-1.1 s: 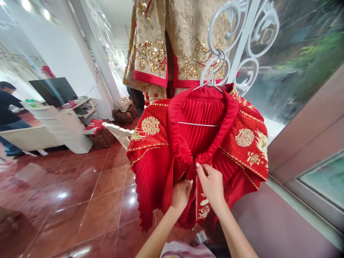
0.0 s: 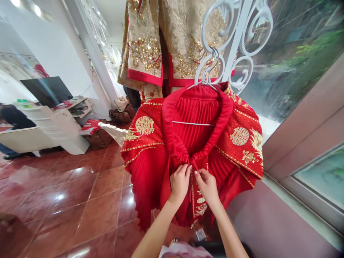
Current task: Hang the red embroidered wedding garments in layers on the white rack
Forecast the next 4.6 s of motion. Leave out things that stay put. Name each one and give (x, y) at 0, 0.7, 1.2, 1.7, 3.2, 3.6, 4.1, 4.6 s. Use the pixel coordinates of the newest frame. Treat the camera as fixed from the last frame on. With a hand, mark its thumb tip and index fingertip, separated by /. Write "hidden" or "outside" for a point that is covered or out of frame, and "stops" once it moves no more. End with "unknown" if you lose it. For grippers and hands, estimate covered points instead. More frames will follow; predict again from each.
left hand: (188, 168)/(189, 168) (183, 181)/(185, 179) (186, 176)/(182, 177) (177, 179)/(172, 174) unknown
right hand: (195, 171)/(194, 176) (191, 180)/(191, 182) (186, 187)/(189, 191) (187, 183)/(188, 185) (251, 131)/(246, 119) (211, 133)/(205, 131) (213, 131)/(208, 131) (230, 120)/(236, 119)

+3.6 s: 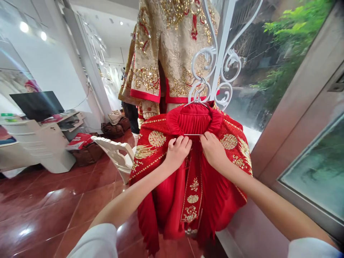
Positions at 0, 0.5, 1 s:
left hand: (189, 148)/(192, 143) (190, 141)/(190, 145) (175, 129)/(173, 129)
right hand: (204, 142)/(199, 141) (205, 141)/(201, 140) (218, 131)/(222, 130)

